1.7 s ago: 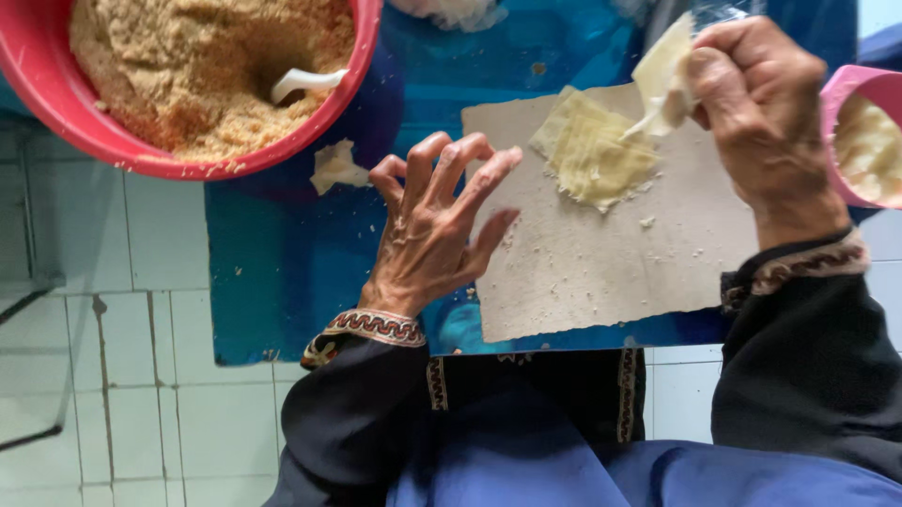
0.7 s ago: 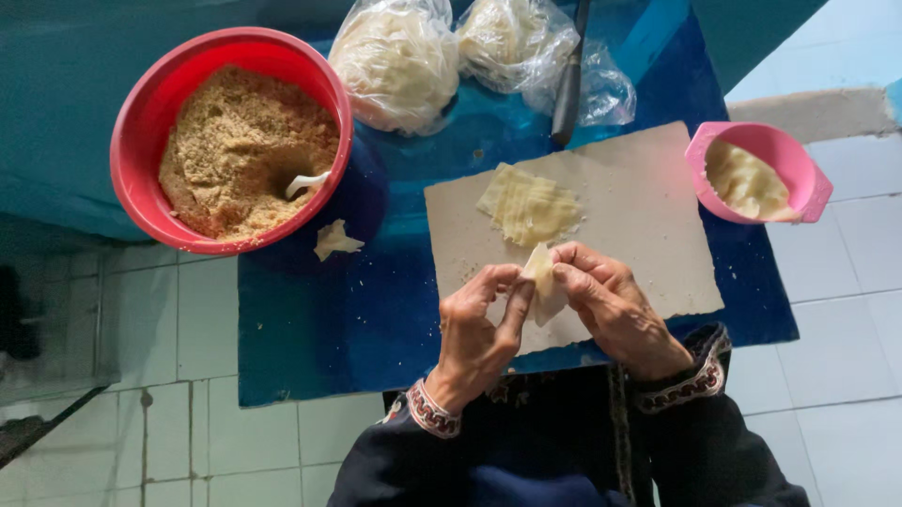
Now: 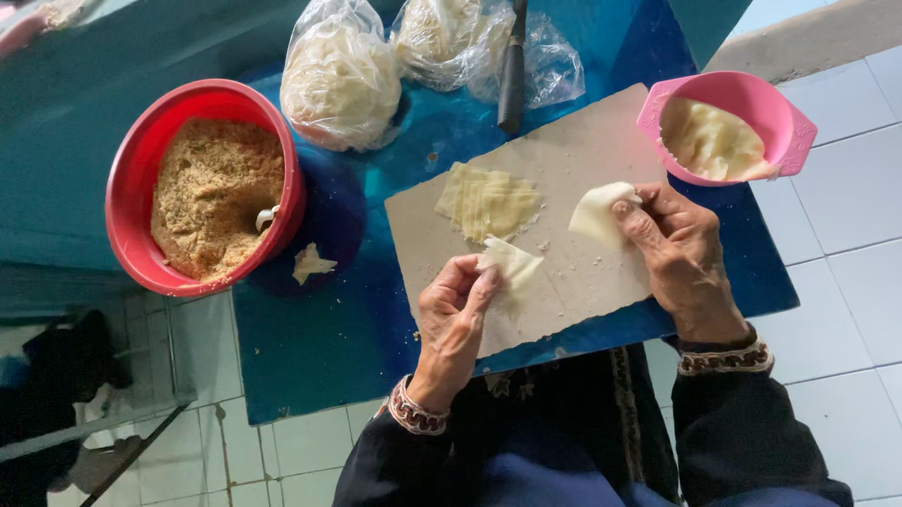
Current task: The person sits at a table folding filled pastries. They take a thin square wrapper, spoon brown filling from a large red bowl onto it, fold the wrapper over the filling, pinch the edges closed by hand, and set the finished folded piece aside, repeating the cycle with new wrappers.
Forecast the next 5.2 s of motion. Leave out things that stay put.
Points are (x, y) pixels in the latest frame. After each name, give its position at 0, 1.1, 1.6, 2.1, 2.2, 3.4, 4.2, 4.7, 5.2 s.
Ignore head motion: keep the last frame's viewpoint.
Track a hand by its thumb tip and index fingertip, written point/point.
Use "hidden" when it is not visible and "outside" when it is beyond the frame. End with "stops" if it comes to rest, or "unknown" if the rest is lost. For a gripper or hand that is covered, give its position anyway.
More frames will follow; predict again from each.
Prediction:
thin square pastry wrapper: (600, 213) (576, 223) (474, 309) stops
thin square pastry wrapper: (509, 265) (532, 247) stops
white plastic spoon: (266, 215) (266, 215) (266, 215) (266, 215) (266, 215) (291, 168) (291, 169) (285, 164) (290, 174)
left hand: (494, 272)/(498, 266) (443, 336)/(407, 296) (453, 344)/(444, 322) (465, 331)/(449, 322) (466, 321)/(447, 310) (474, 325)/(451, 299) stops
right hand: (617, 212)/(608, 207) (577, 228)/(580, 211) (497, 328)/(475, 318) (431, 271)/(413, 260) (332, 215)/(317, 206) (296, 132)/(309, 139) (301, 140)/(308, 146) (295, 152)/(297, 155) (286, 145)/(291, 151)

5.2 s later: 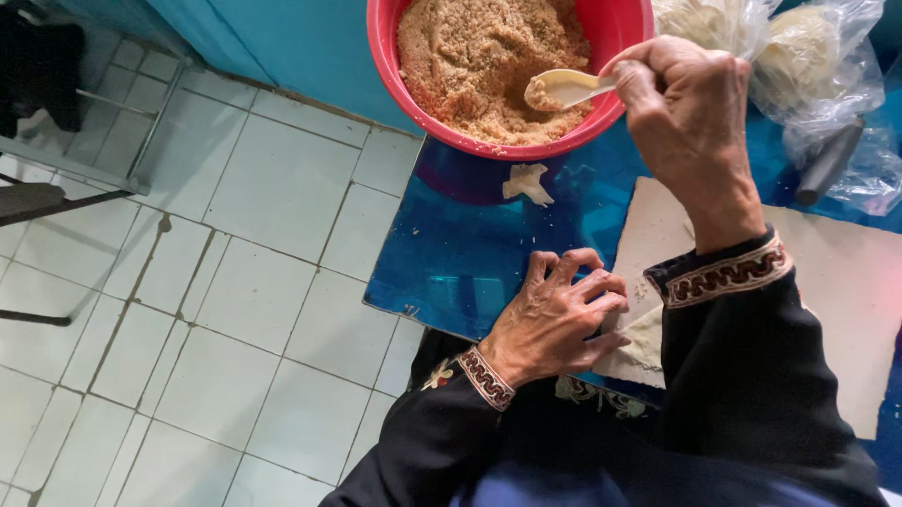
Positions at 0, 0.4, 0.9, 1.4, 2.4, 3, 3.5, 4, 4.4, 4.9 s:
white plastic spoon: (574, 89) (643, 132) (676, 345) (660, 349) (678, 155) (545, 113) stops
left hand: (621, 346)/(615, 306) (616, 348)/(625, 315) (607, 360)/(614, 326) (603, 358)/(612, 327) (604, 345)/(616, 318) (603, 342)/(601, 336) (598, 343)/(600, 336) (615, 353)/(620, 344) (616, 351)/(615, 345) (606, 362)/(628, 350)
right hand: (630, 65)/(614, 72) (710, 126)/(687, 129) (718, 355)/(716, 343) (699, 368)/(703, 363) (758, 183)/(735, 167) (689, 360)/(698, 346) (664, 371)/(676, 366) (645, 369)/(653, 355) (640, 368)/(658, 356) (630, 377)/(642, 355)

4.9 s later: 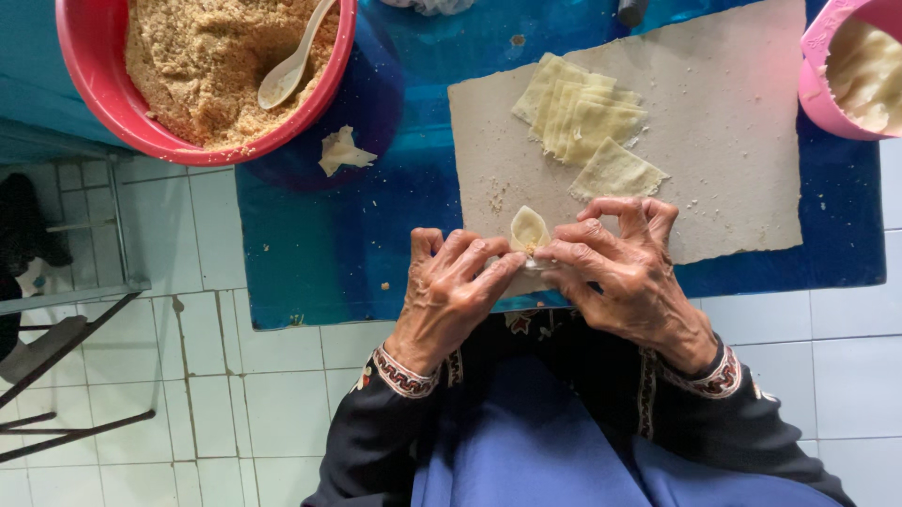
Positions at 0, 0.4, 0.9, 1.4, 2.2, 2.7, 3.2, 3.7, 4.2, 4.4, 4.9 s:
thin square pastry wrapper: (528, 237) (528, 234) (524, 224) (526, 221) (527, 219) (530, 220) (517, 205) (518, 182) (472, 216) (426, 214) (413, 211)
thin square pastry wrapper: (617, 173) (617, 173) (617, 173) (617, 173) (617, 173) (617, 173) (617, 173) (617, 173) (617, 173) (617, 173) (595, 161)
left hand: (511, 273)/(520, 253) (522, 267)/(518, 252) (519, 248)/(520, 233) (521, 246)/(519, 233) (522, 247)/(520, 228) (511, 243)/(521, 219) (482, 225)/(485, 172) (484, 226)/(495, 160) (460, 226)/(456, 206) (435, 223)/(422, 192) (567, 224)/(551, 163)
right hand: (545, 275)/(540, 251) (548, 262)/(541, 242) (542, 236)/(536, 225) (545, 236)/(533, 225) (546, 238)/(537, 224) (542, 231)/(538, 219) (509, 251)/(537, 178) (540, 192)/(545, 164) (619, 204)/(629, 195) (647, 208)/(655, 197) (628, 167)/(642, 158)

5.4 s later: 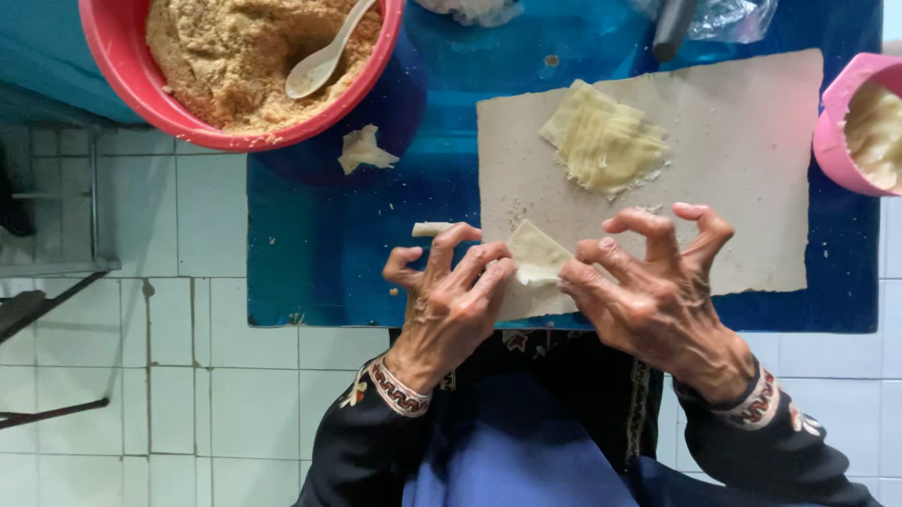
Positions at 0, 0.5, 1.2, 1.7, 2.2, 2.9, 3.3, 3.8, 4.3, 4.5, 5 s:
white plastic spoon: (330, 55) (329, 36) (320, 39) (320, 39) (320, 39) (320, 39) (320, 39) (403, 131) (408, 116) (400, 104) (421, 126)
large red bowl of filling: (241, 25) (241, 25) (241, 25) (241, 25) (241, 25) outside (257, 50) (294, 97) stops
torn wrapper scrap: (364, 149) (364, 149) (364, 149) (363, 156) outside outside stops
left hand: (497, 274)/(510, 269) (538, 286)/(517, 230) (543, 280)/(522, 213) (540, 281)/(515, 219) (539, 289)/(517, 225) (535, 279)/(512, 215) (551, 269)/(520, 203) (548, 275)/(524, 212) stops
right hand: (565, 280)/(568, 268) (401, 8)/outside (393, 114)/(376, 99) (393, 148)/(373, 135) outside (346, 116)/(324, 88) (370, 193)/(345, 176) (439, 96)/(436, 66) (446, 112)/(452, 94) (441, 90)/(434, 80) (450, 85)/(455, 104)

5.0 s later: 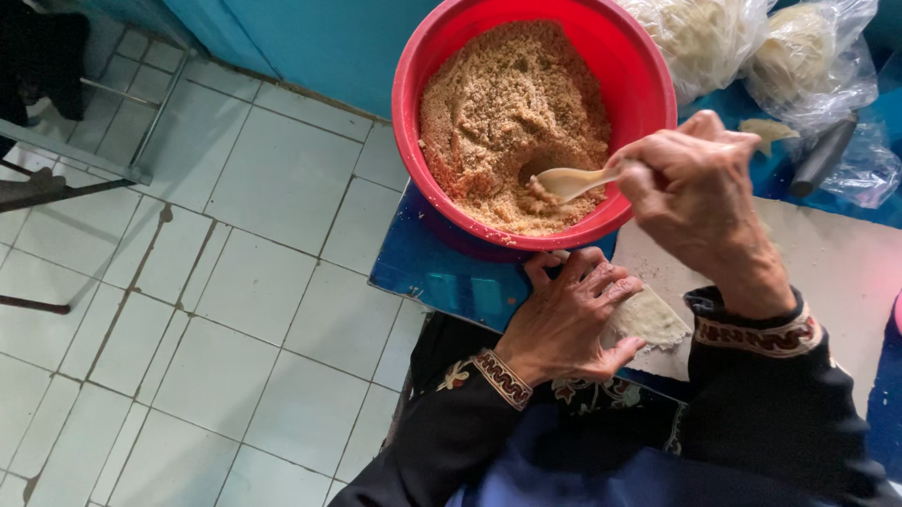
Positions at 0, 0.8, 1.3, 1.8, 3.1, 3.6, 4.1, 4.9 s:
white plastic spoon: (578, 180) (696, 305) (664, 331) (661, 338) (568, 182) stops
left hand: (638, 351)/(634, 285) (603, 342)/(611, 296) (598, 342)/(606, 302) (597, 341)/(605, 302) (589, 335)/(593, 324) (581, 334)/(600, 326) (605, 334)/(620, 326) (593, 329)/(614, 319)
right hand: (628, 160)/(618, 175) (760, 313)/(742, 304) (708, 353)/(705, 345) (718, 366)/(706, 359) (657, 341)/(665, 336) (649, 347)/(659, 333) (631, 346)/(648, 332) (623, 344)/(633, 328)

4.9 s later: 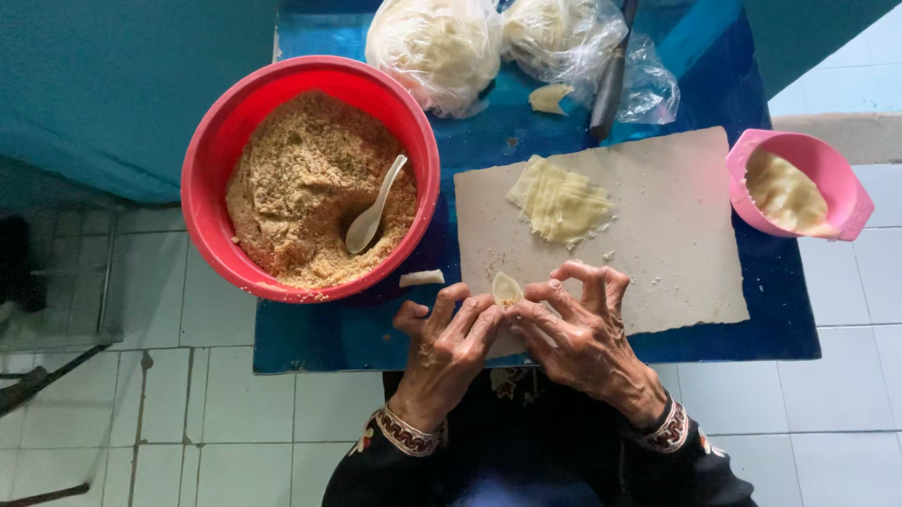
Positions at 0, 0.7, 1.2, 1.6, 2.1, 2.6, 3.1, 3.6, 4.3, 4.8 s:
thin square pastry wrapper: (506, 294) (505, 293) (505, 291) (508, 293) (508, 299) (509, 298) (511, 293) (514, 285) (514, 267) (511, 273)
left hand: (488, 325)/(499, 309) (500, 314)/(500, 302) (501, 307)/(499, 298) (506, 311)/(499, 300) (506, 319)/(502, 303) (505, 314)/(502, 297) (504, 315)/(503, 290) (511, 318)/(503, 279) (493, 313)/(497, 266) (510, 311)/(500, 278)
right hand: (518, 328)/(513, 311) (524, 307)/(514, 297) (520, 303)/(519, 290) (520, 310)/(514, 297) (524, 310)/(516, 295) (527, 308)/(520, 300) (531, 298)/(523, 289) (527, 303)/(527, 270) (520, 292)/(516, 246) (524, 278)/(531, 265)

